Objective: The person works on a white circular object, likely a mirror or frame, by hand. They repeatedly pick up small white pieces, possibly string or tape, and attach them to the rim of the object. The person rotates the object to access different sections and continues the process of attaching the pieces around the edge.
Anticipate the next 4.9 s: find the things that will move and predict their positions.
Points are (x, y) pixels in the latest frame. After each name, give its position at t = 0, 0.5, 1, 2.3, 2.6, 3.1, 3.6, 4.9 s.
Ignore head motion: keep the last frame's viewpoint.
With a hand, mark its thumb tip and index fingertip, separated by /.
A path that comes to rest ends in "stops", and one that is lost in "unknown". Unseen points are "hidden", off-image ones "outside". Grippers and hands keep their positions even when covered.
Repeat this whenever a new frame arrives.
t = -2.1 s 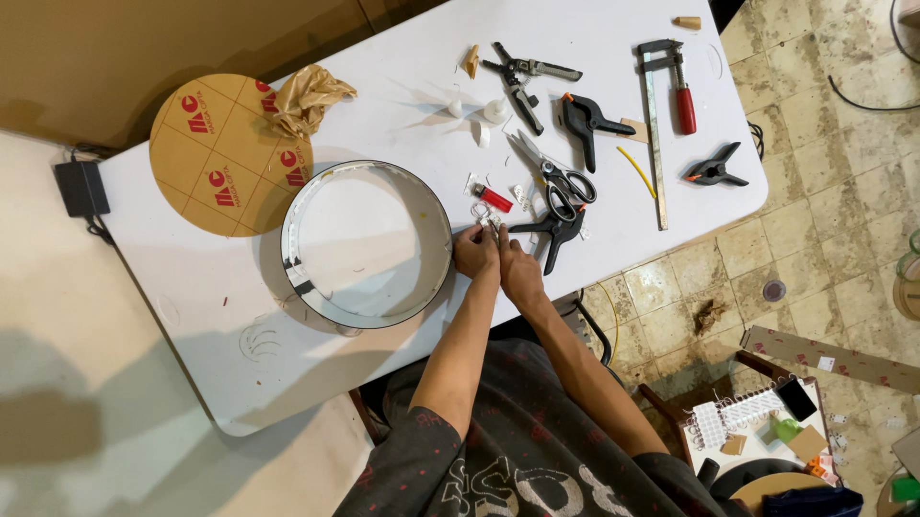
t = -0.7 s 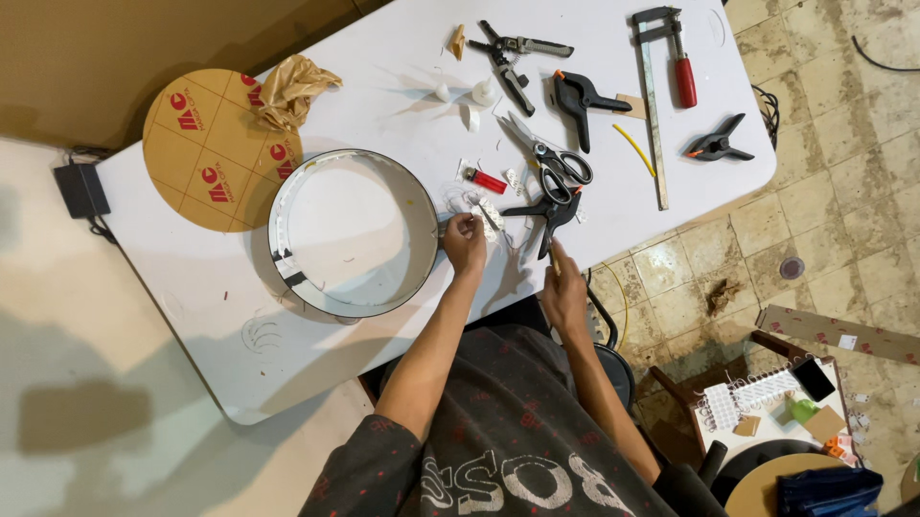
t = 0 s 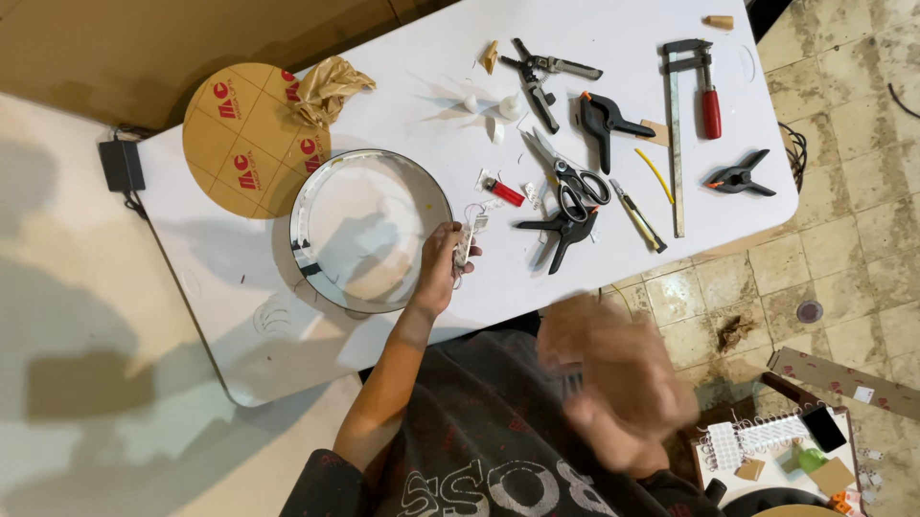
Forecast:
short wired string of white LED modules: (467, 241) (414, 242) (377, 272) (269, 318) (281, 333) (261, 327) (272, 320) (333, 301)
left hand: (462, 234)/(465, 230) (409, 236)/(416, 231) (365, 278)/(372, 290) (237, 345)/(260, 354) (261, 374)/(296, 356) (277, 326)/(286, 297) (266, 318)/(289, 305) (319, 279)/(324, 286)
right hand: (574, 398)/(655, 399) outside (391, 273)/(384, 278) (326, 260)/(305, 265) (309, 262)/(289, 267) (294, 331)/(280, 310) (303, 312)/(295, 317) (380, 303)/(378, 301)

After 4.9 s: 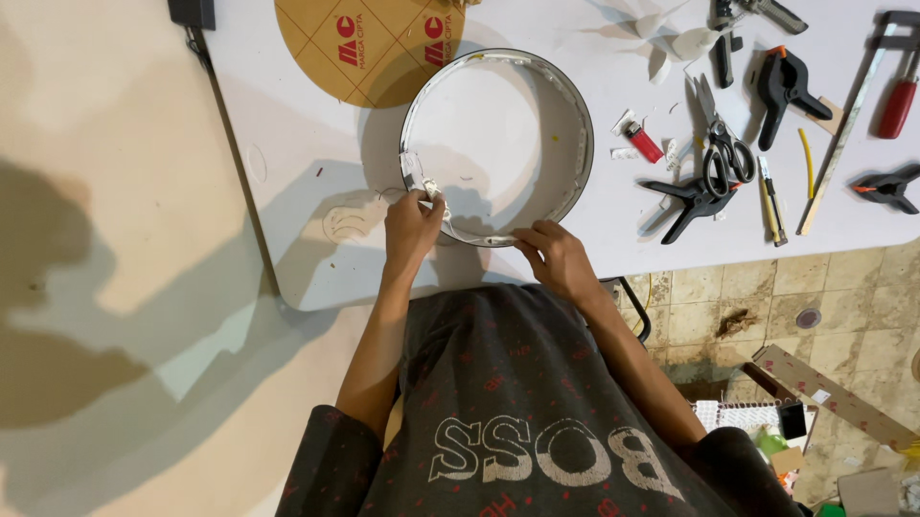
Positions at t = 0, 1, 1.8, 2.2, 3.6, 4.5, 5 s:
short wired string of white LED modules: (454, 225) (448, 194) (452, 191) (454, 196) (463, 239) stops
left hand: (440, 196)/(436, 205) (502, 239)/(494, 236) (504, 241)/(494, 240) (502, 243)/(490, 246) (429, 224)/(442, 228) (439, 227)/(454, 232) (451, 234)/(461, 229)
right hand: (517, 241)/(514, 238) (518, 208)/(509, 203) (523, 218)/(519, 218) (523, 204)/(519, 203) (517, 246)/(515, 243) stops

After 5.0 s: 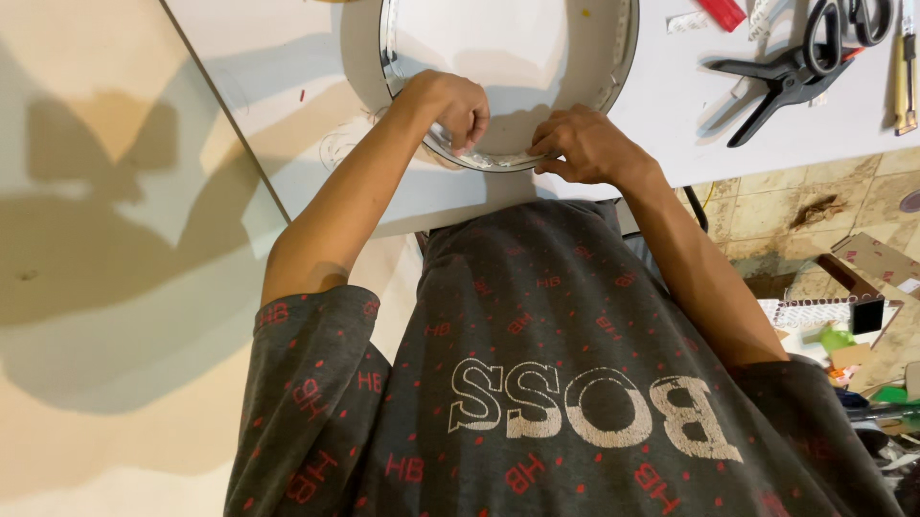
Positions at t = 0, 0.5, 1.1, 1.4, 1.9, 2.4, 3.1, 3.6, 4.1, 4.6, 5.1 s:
short wired string of white LED modules: (474, 158) (477, 158) (476, 157) (476, 157) (480, 159) (483, 160) (486, 158) (486, 154) (488, 150) (486, 131) (502, 200)
left hand: (454, 154)/(466, 148) (450, 151)/(461, 138) (447, 145)/(457, 132) (452, 150)/(463, 135) (454, 149)/(465, 140) (456, 156)/(470, 148) (457, 157)/(473, 148) (459, 153)/(473, 151) (472, 153)/(472, 154) (445, 147)/(425, 167) (495, 213)/(513, 190)
right hand: (538, 169)/(530, 155) (538, 171)/(530, 155) (541, 168)/(533, 153) (540, 170)/(534, 154) (542, 169)/(532, 155) (543, 166)/(538, 157) (541, 162)/(533, 155) (539, 164)/(535, 153) (533, 164)/(524, 150) (546, 126)/(530, 109) (509, 205)/(503, 174)

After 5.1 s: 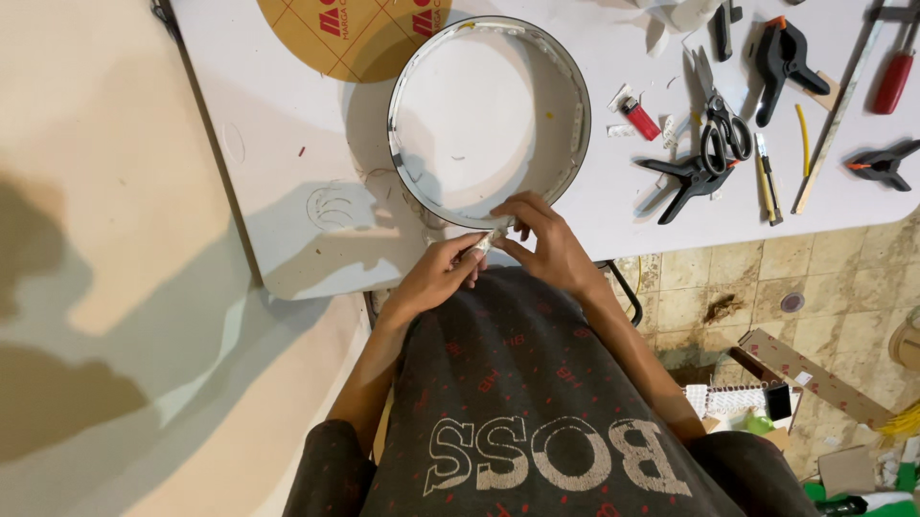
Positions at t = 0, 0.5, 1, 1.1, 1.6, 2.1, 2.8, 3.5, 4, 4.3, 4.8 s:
short wired string of white LED modules: (487, 240) (471, 238) (462, 276) (461, 280) (464, 280) (468, 275) (443, 261) (450, 250) (434, 205) (431, 208) (488, 212)
white adhesive backing strip: hidden hidden hidden hidden hidden (483, 266) (615, 228) (634, 171) stops
left hand: (479, 253)/(494, 236) (480, 266)/(482, 238) (468, 283)/(471, 267) (467, 287)/(468, 271) (473, 291)/(469, 270) (477, 285)/(475, 270) (430, 262)/(439, 243) (438, 255)/(460, 261) (513, 216)/(506, 218) (505, 216)/(502, 201) (484, 217)/(490, 210)
right hand: (495, 241)/(492, 214) (474, 247)/(477, 233) (466, 288)/(464, 278) (467, 291)/(467, 282) (472, 289)/(472, 282) (473, 281)/(477, 281) (621, 228)/(605, 229) (571, 208)/(563, 198) (511, 203)/(499, 194) (512, 208)/(504, 202) (524, 194)/(519, 196)

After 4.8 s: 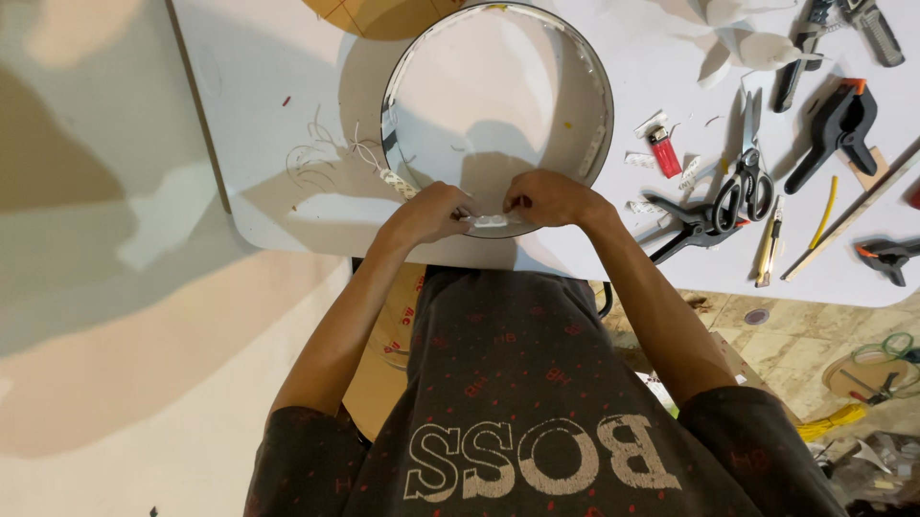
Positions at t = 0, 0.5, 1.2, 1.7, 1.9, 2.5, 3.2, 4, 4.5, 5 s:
short wired string of white LED modules: (476, 220) (415, 184) (414, 183) (424, 190) (431, 186) (434, 194) stops
left hand: (468, 229)/(477, 221) (471, 223)/(476, 217) (468, 222)/(477, 219) (472, 241)/(470, 232) (463, 237)/(461, 238) (504, 232)/(495, 212) (594, 159)/(578, 156) (600, 167)/(599, 151) stops
right hand: (516, 215)/(511, 213) (498, 226)/(492, 219) (493, 228)/(492, 223) (499, 226)/(496, 225) (494, 246)/(490, 227) (525, 233)/(519, 209) (619, 198)/(612, 188) (607, 174)/(601, 162) (603, 167)/(600, 154) (606, 161)/(618, 134)

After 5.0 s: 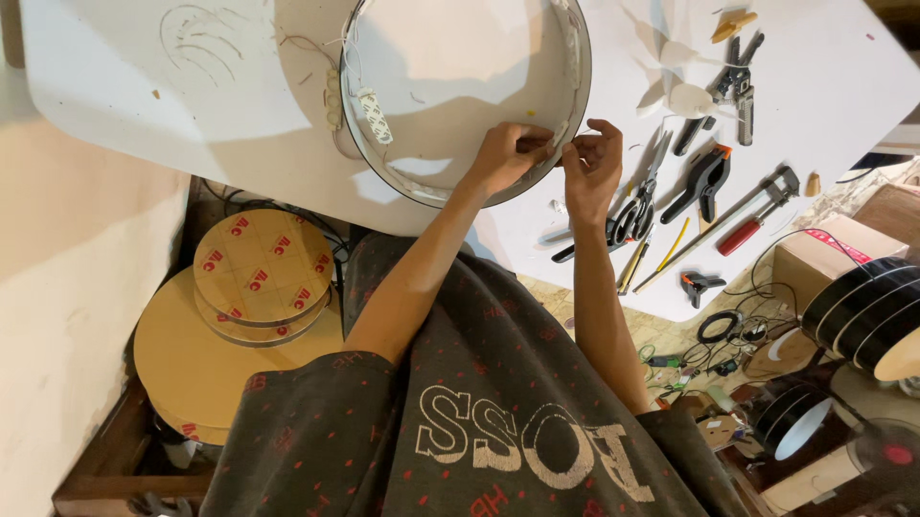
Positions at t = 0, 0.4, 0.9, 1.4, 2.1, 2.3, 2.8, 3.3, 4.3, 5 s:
left hand: (557, 153)/(557, 140) (558, 154)/(557, 141) (560, 150)/(560, 138) (555, 151)/(554, 141) (553, 150)/(551, 140) (552, 151)/(552, 142) (545, 178)/(551, 159) (543, 180)/(547, 169) (535, 207)/(539, 168) (368, 152)/(374, 132)
right hand: (572, 147)/(591, 124) (564, 142)/(573, 123) (565, 140)/(570, 126) (557, 137)/(561, 143) (557, 136)/(561, 148) (557, 135)/(561, 150) (561, 135)/(563, 155) (554, 137)/(563, 163) (557, 140)/(561, 147) (574, 211)/(586, 191)

